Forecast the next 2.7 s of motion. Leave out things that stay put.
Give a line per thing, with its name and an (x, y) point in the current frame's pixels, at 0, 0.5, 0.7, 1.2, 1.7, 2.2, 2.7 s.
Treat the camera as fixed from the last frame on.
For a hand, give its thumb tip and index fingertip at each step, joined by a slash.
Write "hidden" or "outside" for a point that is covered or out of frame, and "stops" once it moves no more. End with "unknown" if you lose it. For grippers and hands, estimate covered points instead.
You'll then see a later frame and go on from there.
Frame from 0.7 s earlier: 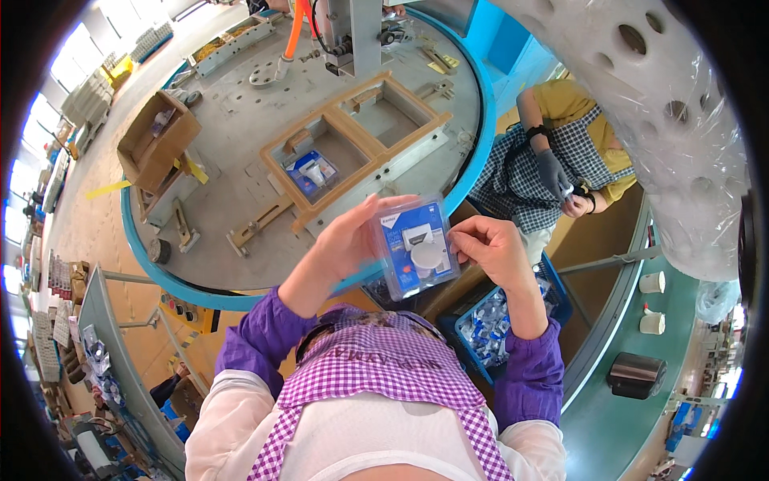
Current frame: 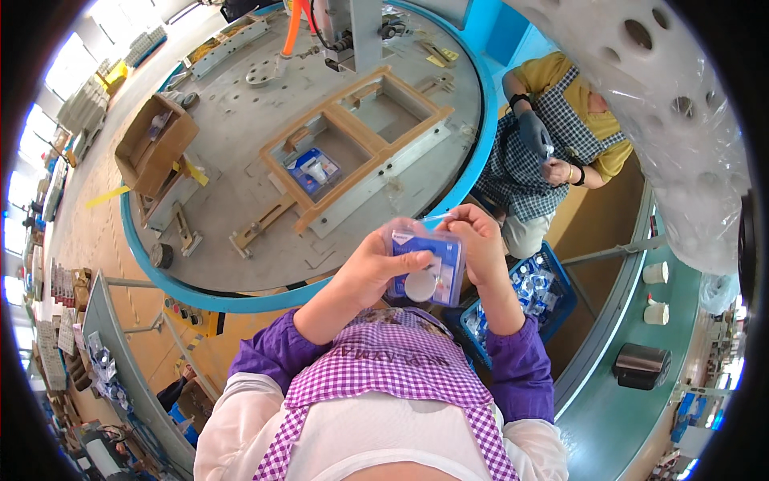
blue carded blister pack: (424, 267) (432, 284) (469, 344) (412, 198) (378, 186) (410, 215) (429, 232)
clear plastic trim strip: hidden (438, 238) (459, 275) (447, 255) (556, 257) hidden hidden
left hand: (424, 257)/(426, 232) (420, 292)/(443, 271) (435, 351)/(455, 349) (383, 177)/(390, 182) (348, 179)/(354, 186) (389, 198)/(390, 208) (407, 212)/(409, 220)
right hand: (454, 222)/(448, 220) (460, 226)/(456, 218) (473, 224)/(470, 219) (492, 253)/(480, 266) (540, 261)/(533, 265) (460, 234)/(448, 239) (468, 239)/(456, 239)

